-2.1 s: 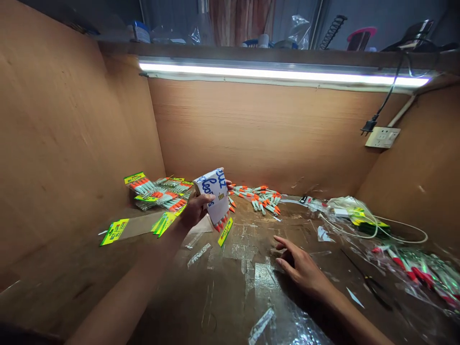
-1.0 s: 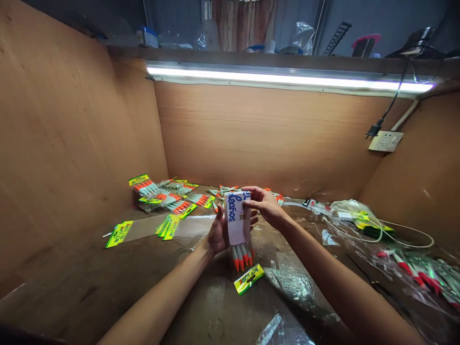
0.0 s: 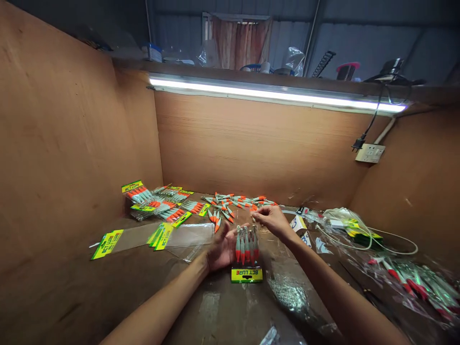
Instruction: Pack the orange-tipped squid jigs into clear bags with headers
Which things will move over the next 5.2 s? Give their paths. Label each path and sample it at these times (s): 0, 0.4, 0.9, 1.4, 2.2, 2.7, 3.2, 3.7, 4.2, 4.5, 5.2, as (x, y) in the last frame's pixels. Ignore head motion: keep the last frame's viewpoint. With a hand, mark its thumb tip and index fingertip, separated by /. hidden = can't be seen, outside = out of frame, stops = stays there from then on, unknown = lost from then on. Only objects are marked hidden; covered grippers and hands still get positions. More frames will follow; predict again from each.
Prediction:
clear bag of squid jigs with yellow header: (247, 252) (248, 251) (253, 247) (252, 246) (250, 248) (249, 254) (250, 252) (264, 240) (250, 238) (249, 244) (245, 252)
left hand: (234, 228)/(251, 227) (255, 251)/(254, 242) (256, 244)/(254, 241) (253, 240)/(247, 240) (257, 245)/(255, 243) (259, 250)/(253, 251) (260, 252)/(257, 246) (261, 258)/(260, 236) (253, 238)/(252, 239) (252, 239)/(249, 237) (256, 245)/(248, 249)
right hand: (252, 215)/(253, 220) (264, 216)/(260, 214) (265, 223)/(263, 226) (264, 221)/(264, 226) (263, 222)/(263, 227) (259, 227)/(259, 231) (266, 222)/(262, 223) (268, 219)/(264, 219) (261, 227)/(259, 223) (255, 241)/(253, 240) (269, 225)/(259, 222)

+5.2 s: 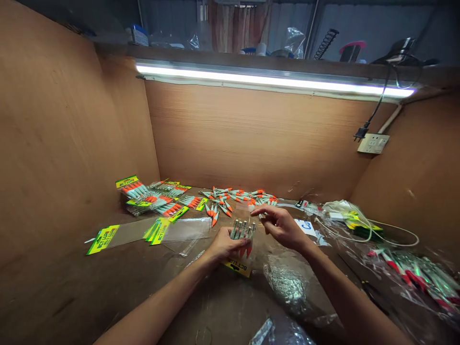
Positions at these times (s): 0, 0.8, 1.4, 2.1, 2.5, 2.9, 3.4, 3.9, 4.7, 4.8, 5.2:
clear bag of squid jigs with yellow header: (241, 246) (240, 261) (250, 260) (247, 262) (247, 263) (248, 263) (244, 261) (243, 263) (236, 273) (238, 269) (250, 253)
left hand: (251, 239)/(245, 243) (252, 255)/(248, 244) (247, 290)/(250, 252) (250, 294)/(251, 252) (250, 296)/(252, 251) (249, 297)/(252, 252) (246, 262)/(246, 237) (246, 258)/(248, 236) (245, 256)/(241, 252) (248, 250)/(244, 245) (257, 246)/(252, 244)
right hand: (265, 219)/(255, 216) (267, 241)/(258, 243) (268, 255)/(264, 257) (269, 253)/(255, 247) (270, 253)/(252, 244) (263, 249)/(256, 247) (263, 253)/(262, 257) (264, 259)/(262, 263) (262, 251)/(256, 249) (266, 240)/(263, 232) (255, 249)/(253, 245)

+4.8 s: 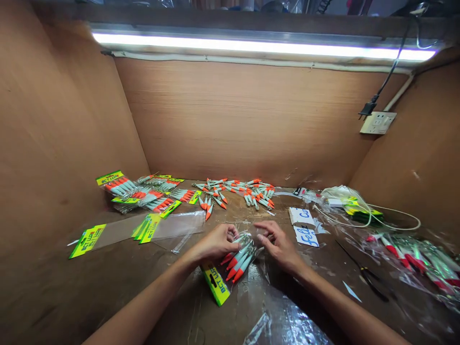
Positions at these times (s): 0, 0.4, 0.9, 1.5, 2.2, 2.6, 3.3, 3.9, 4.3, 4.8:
clear bag of squid jigs with yellow header: (231, 265) (244, 249) (247, 251) (246, 256) (247, 264) (251, 270) (252, 267) (243, 273) (241, 276) (242, 282)
left hand: (242, 246)/(239, 240) (251, 241)/(246, 239) (254, 245)/(253, 239) (253, 243)/(251, 243) (256, 249)/(252, 248) (257, 260)/(248, 260) (255, 254)/(250, 247) (247, 233)/(251, 231) (237, 230)/(240, 241) (239, 236)/(241, 248)
right hand: (261, 234)/(258, 225) (249, 245)/(247, 240) (251, 244)/(253, 244) (252, 243)/(252, 236) (262, 235)/(260, 236) (262, 240)/(260, 241) (263, 236)/(260, 232) (248, 227)/(242, 221) (242, 228)/(240, 230) (244, 233)/(240, 236)

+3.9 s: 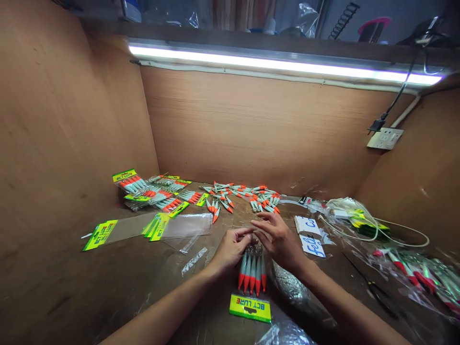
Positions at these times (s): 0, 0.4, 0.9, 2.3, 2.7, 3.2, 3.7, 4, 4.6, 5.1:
clear bag of squid jigs with yellow header: (252, 276) (249, 278) (250, 285) (254, 263) (256, 262) (250, 257) (250, 259) (249, 259) (248, 259) (246, 263)
left hand: (256, 236)/(259, 235) (246, 233)/(249, 244) (248, 239)/(249, 251) (248, 225)/(252, 223) (253, 229)/(255, 224) (265, 253)/(257, 253) (264, 255)/(255, 256) (263, 253)/(256, 256) (259, 252)/(254, 251) (263, 260)/(255, 256)
right hand: (258, 231)/(251, 224) (251, 232)/(248, 233) (253, 237)/(249, 239) unknown

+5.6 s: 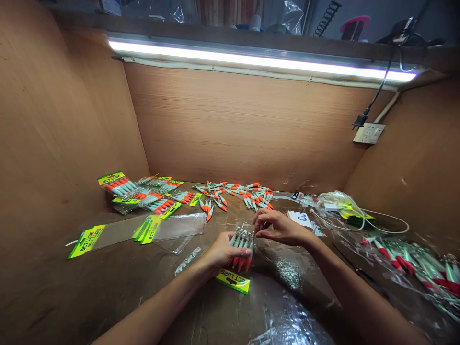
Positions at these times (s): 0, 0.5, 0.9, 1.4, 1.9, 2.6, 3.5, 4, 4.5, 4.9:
clear bag of squid jigs with yellow header: (238, 259) (238, 255) (238, 254) (240, 263) (241, 268) (239, 269) (176, 243) (141, 230) stops
folded white card with blue lettering: (300, 221) (300, 221) (300, 221) (300, 221) (300, 221) (300, 221) (292, 227) (170, 277) (184, 222) (191, 219)
orange-tipped squid jig: hidden hidden hidden hidden hidden hidden hidden hidden (234, 209) (226, 222)
left hand: (252, 253)/(247, 248) (251, 248)/(245, 243) (251, 245)/(246, 240) (240, 227)/(243, 232) (240, 248)/(241, 231) (236, 255)/(243, 244) (180, 222)/(178, 216) (196, 295)/(223, 244) (201, 254)/(207, 219) (205, 251)/(212, 217)
right hand: (257, 236)/(259, 235) (254, 228)/(254, 230) (249, 230)/(246, 212) (248, 234)/(245, 233) (248, 239)/(246, 239) (258, 257)/(248, 254) (298, 223)/(291, 216) (217, 220)/(208, 219) (237, 210)/(238, 209) (219, 243)/(220, 244)

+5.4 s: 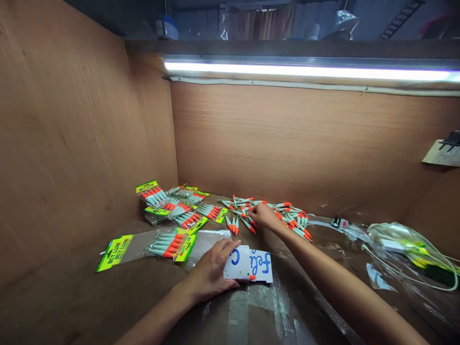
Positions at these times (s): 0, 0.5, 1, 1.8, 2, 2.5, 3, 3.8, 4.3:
orange-tipped squid jig: hidden hidden (264, 253) (251, 270) stops
orange-tipped squid jig: (249, 225) (249, 225) (249, 225) (249, 225) (249, 225) (260, 212) (277, 250) (255, 269) (255, 269)
orange-tipped squid jig: hidden hidden hidden hidden hidden hidden (269, 226) (262, 223) (254, 215)
left hand: (237, 286)/(244, 242) (235, 281)/(244, 244) (238, 282)/(241, 244) (235, 283)/(238, 243) (235, 284)/(239, 243) (236, 281)/(237, 242) (240, 288)/(244, 248) (241, 290)/(244, 246) (240, 297)/(246, 247)
right hand: (253, 213)/(256, 219) (256, 220)/(259, 223) (278, 252)/(278, 255) (249, 212)/(253, 217) (247, 215)/(249, 214) (265, 212)/(266, 214) (289, 250)/(291, 252) (265, 220)/(263, 217) (268, 227)/(260, 224)

